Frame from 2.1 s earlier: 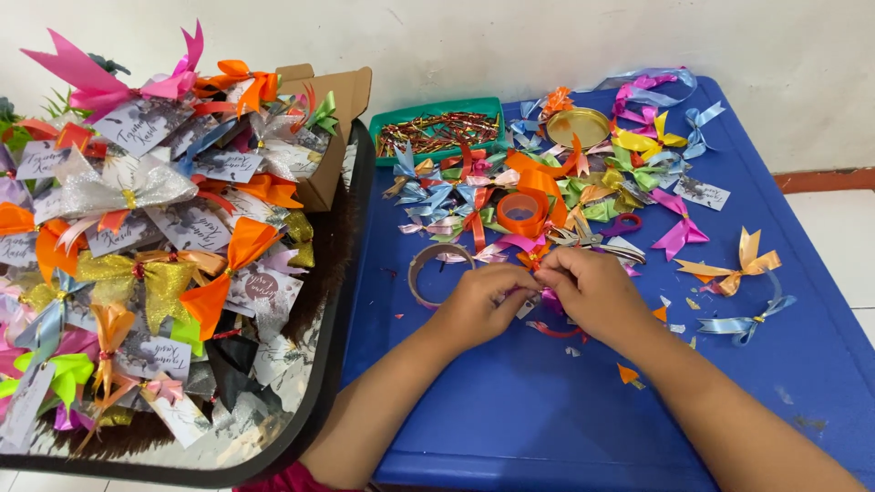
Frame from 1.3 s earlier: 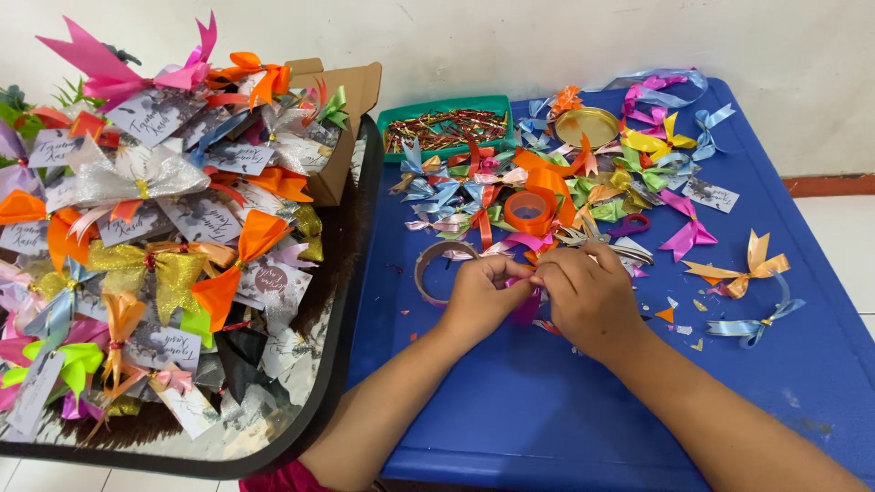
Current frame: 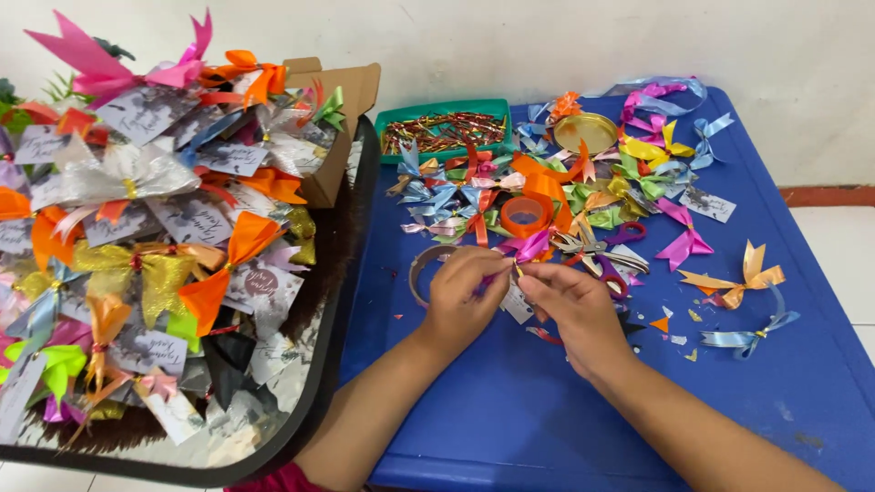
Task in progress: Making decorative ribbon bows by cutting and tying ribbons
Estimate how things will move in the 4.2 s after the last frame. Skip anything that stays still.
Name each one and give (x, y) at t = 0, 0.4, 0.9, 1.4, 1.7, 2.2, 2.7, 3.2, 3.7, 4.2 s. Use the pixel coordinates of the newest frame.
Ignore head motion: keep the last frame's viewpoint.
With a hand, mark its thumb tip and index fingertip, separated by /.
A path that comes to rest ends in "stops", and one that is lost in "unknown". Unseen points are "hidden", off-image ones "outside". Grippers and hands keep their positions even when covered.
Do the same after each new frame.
magenta satin bow with gold twist tie: (524, 251) (532, 257) (538, 263) (528, 299) (518, 312) (508, 340) (533, 311) (519, 290) stops
left hand: (512, 267)/(514, 263) (515, 266)/(518, 260) (525, 267)/(525, 258) (514, 293)/(516, 285) (516, 302)/(520, 301) (507, 326)/(516, 321) (521, 311)/(524, 286) (523, 293)/(527, 284) (529, 294)/(528, 282) (535, 290)/(527, 289)
right hand: (524, 282)/(521, 271) (528, 278)/(521, 271) (533, 275)/(527, 277) (533, 292)/(528, 294) (527, 299)/(525, 293) (516, 319)/(513, 325) (538, 286)/(535, 268) (530, 286)/(524, 281) (532, 273)/(527, 270) (538, 271)/(535, 273)

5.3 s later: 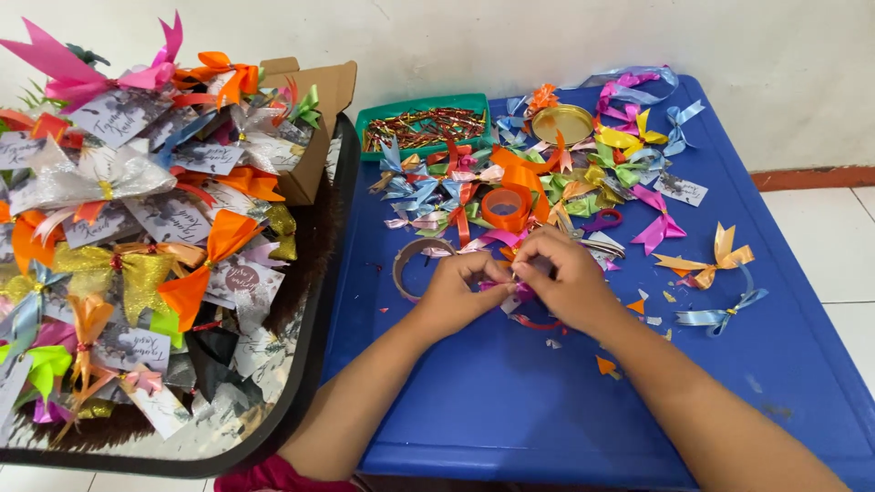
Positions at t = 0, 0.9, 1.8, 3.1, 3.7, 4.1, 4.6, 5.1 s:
magenta satin bow with gold twist tie: (503, 282) (497, 259) (494, 238) (508, 241) (506, 246) (492, 236) (495, 247) (500, 240)
left hand: (511, 288)/(508, 283) (493, 265)/(488, 236) (476, 242)/(467, 227) (507, 261)/(499, 248) (502, 264)/(497, 253) (486, 250)/(470, 234) (493, 258)/(481, 245) (496, 265)/(478, 233)
right hand: (516, 266)/(518, 268) (507, 267)/(503, 243) (517, 249)/(531, 251) (506, 261)/(505, 251) (492, 276)/(491, 273) (534, 238)/(532, 248) (509, 261)/(507, 276) (515, 247)/(511, 245)

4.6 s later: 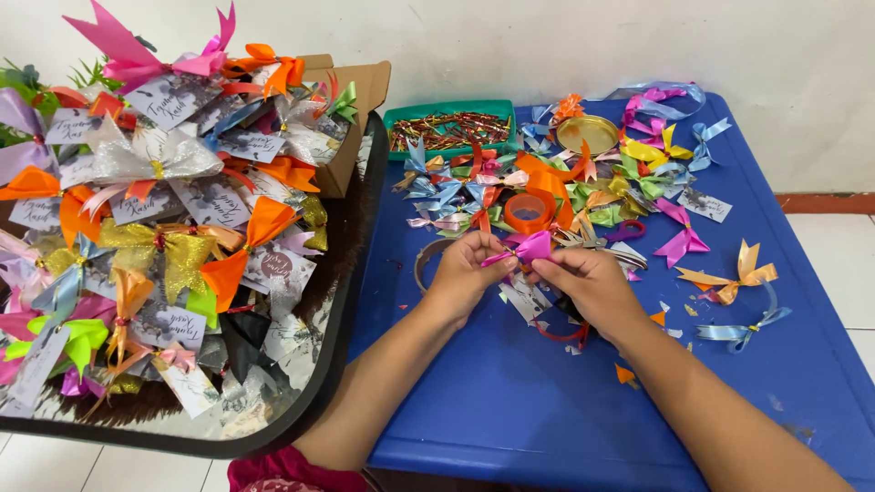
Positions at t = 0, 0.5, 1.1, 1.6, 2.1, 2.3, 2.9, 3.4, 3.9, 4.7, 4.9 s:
magenta satin bow with gold twist tie: (524, 250) (527, 244) (534, 238) (521, 237) (529, 246) (525, 248) (519, 224) (544, 249) (535, 253) (468, 210) (474, 210)
left hand: (519, 261)/(508, 248) (523, 268)/(506, 236) (502, 240)/(507, 223) (509, 245)/(498, 235) (518, 260)/(506, 251) (516, 259)/(503, 246) (507, 232)/(492, 217) (543, 253)/(533, 240) (534, 262)/(526, 241) (452, 213)/(444, 203) (459, 213)/(453, 205)
right hand: (538, 265)/(535, 279) (544, 252)/(538, 250) (556, 247)/(546, 243) (547, 255)/(557, 257) (528, 276)/(525, 264) (524, 276)/(516, 267) (506, 290)/(502, 297) (563, 238)/(555, 232) (556, 247)/(550, 235) (717, 213)/(731, 191) (698, 216)/(702, 209)

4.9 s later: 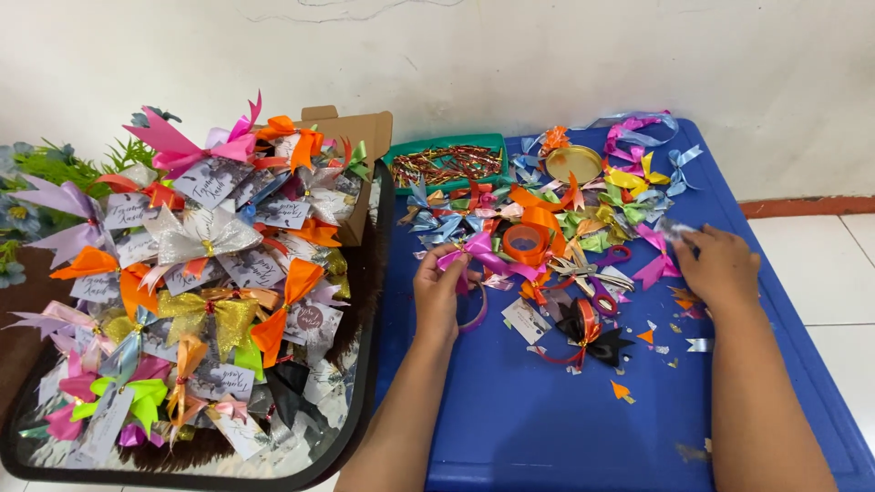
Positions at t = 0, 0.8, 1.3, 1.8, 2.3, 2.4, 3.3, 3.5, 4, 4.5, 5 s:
magenta satin bow with gold twist tie: (479, 251) (501, 263) (500, 264) (503, 266) (505, 269) (505, 269) (518, 278) stops
white thank-you tag with script lettering: (674, 230) (676, 238) (678, 244) (678, 244) (679, 240) (681, 228) (608, 249) (606, 303) stops
left hand: (465, 255)/(459, 247) (488, 265)/(483, 255) (489, 265)/(485, 255) (492, 266)/(486, 258) (495, 269)/(490, 259) (495, 269)/(491, 258) (510, 275)/(509, 271) stops
right hand: (676, 241)/(680, 233) (657, 255)/(647, 247) (611, 291)/(600, 293) (693, 261)/(706, 244) (682, 250)/(691, 244) (693, 243)/(694, 258) (635, 250)/(625, 246) (646, 240)/(647, 231) (639, 230)/(641, 223) (643, 272)/(621, 265) (619, 244)/(594, 222)

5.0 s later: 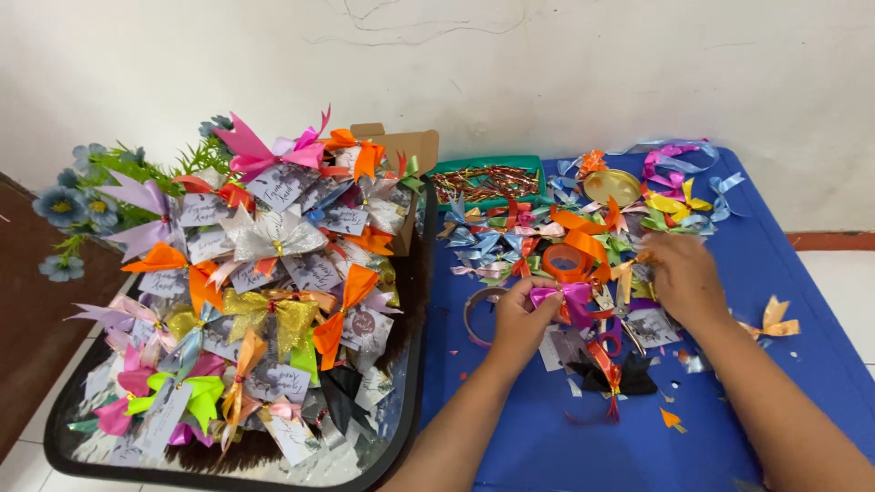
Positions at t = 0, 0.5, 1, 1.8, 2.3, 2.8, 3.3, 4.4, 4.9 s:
magenta satin bow with gold twist tie: (566, 297) (563, 292) (563, 294) (565, 292) (566, 293) (567, 294) (567, 295) (598, 320) (596, 323)
small grey patterned card: hidden hidden hidden (639, 282) (679, 248) (689, 228) stops
small tag with round brown logo: hidden hidden hidden hidden (640, 283) (636, 286) (630, 277) (615, 296) (601, 297)
left hand: (561, 294)/(559, 289) (557, 290)/(556, 285) (556, 290)/(555, 286) (558, 288)/(558, 285) (559, 290)/(558, 287) (561, 293)/(557, 282) (559, 292)/(556, 283) (588, 316)/(586, 304) (594, 319)/(580, 291)
right hand: (666, 266)/(639, 243) (609, 234)/(652, 212) (619, 262)/(627, 232) (637, 310)/(647, 284) (697, 256)/(694, 244) (625, 301)/(634, 278) (640, 292)/(649, 262) (642, 294)/(627, 289) (612, 305)/(610, 279)

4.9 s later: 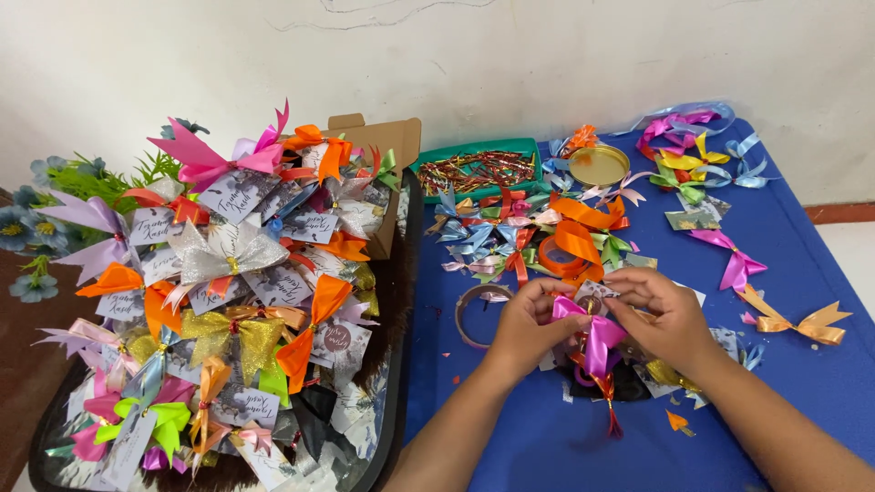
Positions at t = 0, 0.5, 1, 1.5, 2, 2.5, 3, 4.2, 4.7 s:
magenta satin bow with gold twist tie: (591, 325) (587, 332) (571, 322) (574, 318) (577, 318) (576, 315) (575, 316) (591, 319) (587, 320)
small tag with round brown logo: (596, 297) (583, 302) (588, 305) (594, 309) (592, 309) (580, 322) (567, 335) stops
left hand: (588, 322)/(574, 290) (586, 323)/(565, 286) (582, 307)/(565, 292) (588, 318)/(580, 297) (582, 317)/(578, 301) (577, 317)/(576, 303) (574, 313)/(574, 299) (586, 315)/(571, 310) (578, 309)/(569, 308)
right hand: (609, 304)/(606, 276) (601, 307)/(592, 284) (592, 325)/(579, 298) (589, 323)/(582, 299) (584, 325)/(587, 277) (584, 325)/(589, 288) (581, 319)/(575, 305) (593, 323)/(592, 285) (592, 318)/(594, 291)

